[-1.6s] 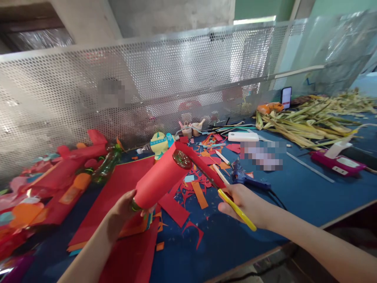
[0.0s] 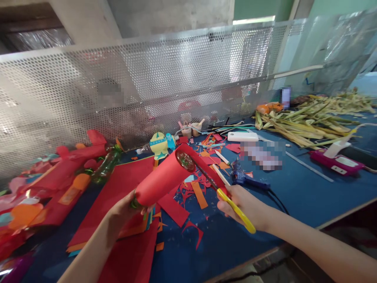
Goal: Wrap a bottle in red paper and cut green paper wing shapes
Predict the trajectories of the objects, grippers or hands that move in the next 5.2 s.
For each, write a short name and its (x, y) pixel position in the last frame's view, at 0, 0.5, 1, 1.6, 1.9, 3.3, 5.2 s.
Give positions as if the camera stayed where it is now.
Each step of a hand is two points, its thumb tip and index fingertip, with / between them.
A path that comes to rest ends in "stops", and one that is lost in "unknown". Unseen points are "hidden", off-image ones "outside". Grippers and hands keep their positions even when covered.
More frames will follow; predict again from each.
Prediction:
green bottle wrapped in red paper: (164, 178) (167, 180) (166, 182) (165, 185) (162, 186) (166, 187) hidden
yellow-handled scissors: (222, 194) (219, 193) (220, 195) (219, 197) (221, 199) (223, 200) (216, 207)
long narrow red paper strip: (206, 166) (206, 167) (208, 168) (210, 170) (214, 169) (205, 170) (206, 222)
left hand: (132, 192)/(147, 205) (139, 190)/(144, 213) unknown
right hand: (212, 204)/(229, 208) (211, 200)/(223, 209) (213, 206)/(227, 208) (217, 213)/(221, 209) (218, 217)/(227, 210) (219, 218)/(226, 212) (210, 253)/(216, 207)

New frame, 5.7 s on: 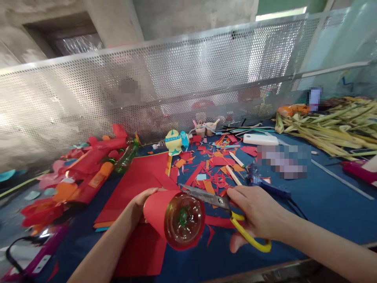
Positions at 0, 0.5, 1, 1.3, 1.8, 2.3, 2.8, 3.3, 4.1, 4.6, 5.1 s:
green bottle wrapped in red paper: hidden hidden (190, 169) (194, 171) (197, 176) (193, 178) (195, 177) (198, 174) (197, 190) (200, 180) (201, 175)
yellow-handled scissors: (230, 209) (235, 190) (224, 164) (221, 164) stops
right hand: (224, 252)/(233, 210) (221, 198)/(232, 189) (223, 163)/(225, 159) (217, 152)/(213, 149) (213, 181)/(210, 159) (212, 189)/(210, 163) (211, 182)/(212, 163) (214, 173)/(213, 166) (206, 191)/(201, 185) (205, 188)/(201, 179) (211, 184)/(209, 183)

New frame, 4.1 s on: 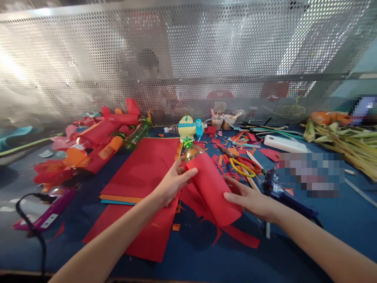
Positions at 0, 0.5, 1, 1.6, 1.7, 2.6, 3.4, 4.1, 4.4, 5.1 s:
green bottle wrapped in red paper: (211, 185) (216, 175) (217, 169) (216, 180) (217, 180) (222, 186) (224, 187) (224, 188) (224, 188) (221, 189)
blue hot glue gun: (280, 193) (280, 193) (280, 193) (281, 185) (283, 189) (255, 219) (242, 212) (241, 211) (248, 210) (269, 206)
left hand: (196, 166)/(193, 158) (211, 188)/(203, 162) (211, 180)/(204, 168) (206, 188)/(204, 171) (206, 186)/(204, 170) (210, 186)/(216, 176) (206, 181)/(217, 179) (203, 180)/(217, 178) stops
right hand: (223, 189)/(214, 180) (223, 185)/(215, 174) (228, 182)/(224, 180) (281, 196)/(278, 186) (287, 198)/(281, 188) (246, 231)/(242, 220) (234, 220)/(231, 215) (232, 219)/(230, 210) (238, 217)/(237, 213) (257, 212)/(269, 237)

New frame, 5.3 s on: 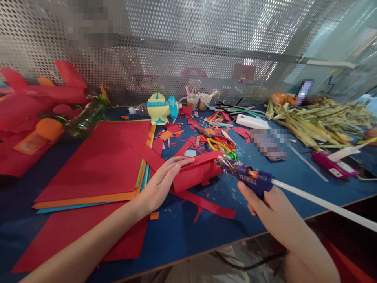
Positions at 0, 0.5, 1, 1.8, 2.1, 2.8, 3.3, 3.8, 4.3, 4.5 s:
blue hot glue gun: (249, 175) (256, 174) (258, 174) (257, 171) (242, 179) (210, 189) (211, 190) (210, 190) (246, 179) (284, 176)
left hand: (180, 163)/(193, 161) (180, 163)/(193, 161) (179, 164)/(193, 161) (179, 164)/(193, 160) (178, 164)/(192, 161) (169, 157)/(193, 161) stops
right hand: (238, 183)/(244, 200) (245, 180)/(259, 204) (247, 178)/(261, 201) (245, 177)/(254, 198) (231, 187)/(237, 204) (204, 202)/(200, 195) (205, 200)/(201, 195) (204, 200)/(202, 197) (234, 187)/(244, 206) (273, 180)/(263, 192)

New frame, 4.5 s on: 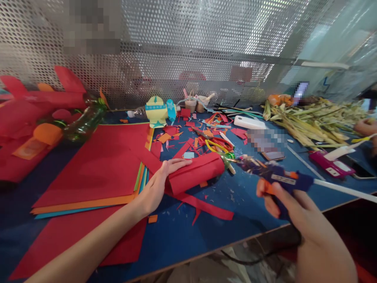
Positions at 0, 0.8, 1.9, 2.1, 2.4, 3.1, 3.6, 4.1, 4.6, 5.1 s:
green bottle wrapped in red paper: (196, 173) (196, 170) (196, 170) (195, 171) (195, 170) (195, 168) (193, 164) (177, 137) (183, 142) (189, 148)
blue hot glue gun: (278, 177) (261, 173) (261, 173) (261, 173) (261, 173) (259, 175) (258, 176) (249, 164) (261, 157) (261, 157)
left hand: (167, 160)/(191, 163) (187, 179)/(190, 167) (185, 184)/(183, 171) (181, 186)/(181, 173) (181, 186)/(176, 179) (181, 184)/(169, 171) (178, 168)/(177, 152) (155, 143)/(164, 144) (170, 157)/(173, 152) (182, 175)/(172, 145)
right hand: (269, 180)/(260, 192) (245, 168)/(230, 158) (207, 174)/(191, 169) (203, 175)/(188, 169) (200, 177)/(183, 171) (226, 160)/(217, 156) (256, 184)/(257, 169) (256, 173)/(251, 164) (194, 135)/(188, 133) (188, 147)/(184, 140)

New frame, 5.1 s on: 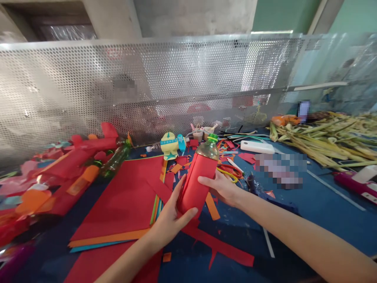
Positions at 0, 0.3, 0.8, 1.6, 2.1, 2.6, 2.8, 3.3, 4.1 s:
green bottle wrapped in red paper: (199, 179) (203, 177) (205, 173) (202, 174) (201, 175) (204, 173) (229, 149) (231, 149) (224, 155)
long narrow red paper strip: (220, 246) (220, 246) (220, 246) (220, 246) (220, 246) (220, 246) (220, 246) (210, 243) (185, 188)
wide red paper strip: (162, 189) (162, 189) (162, 189) (162, 189) (162, 189) (162, 189) (162, 189) (183, 208) (168, 176)
left hand: (194, 206)/(184, 176) (199, 217)/(184, 176) (191, 205)/(190, 183) (186, 203)/(195, 188) (190, 199)/(180, 175) (189, 200)/(181, 173) (184, 206)/(183, 189) (180, 207)/(183, 205) (154, 179)/(150, 177)
right hand: (197, 180)/(194, 172) (203, 172)/(201, 170) (209, 163)/(203, 165) (205, 165)/(207, 164) (207, 166)/(209, 163) (213, 158)/(210, 158) (244, 134)/(233, 138) (241, 136)/(234, 142) (231, 139)/(225, 145)

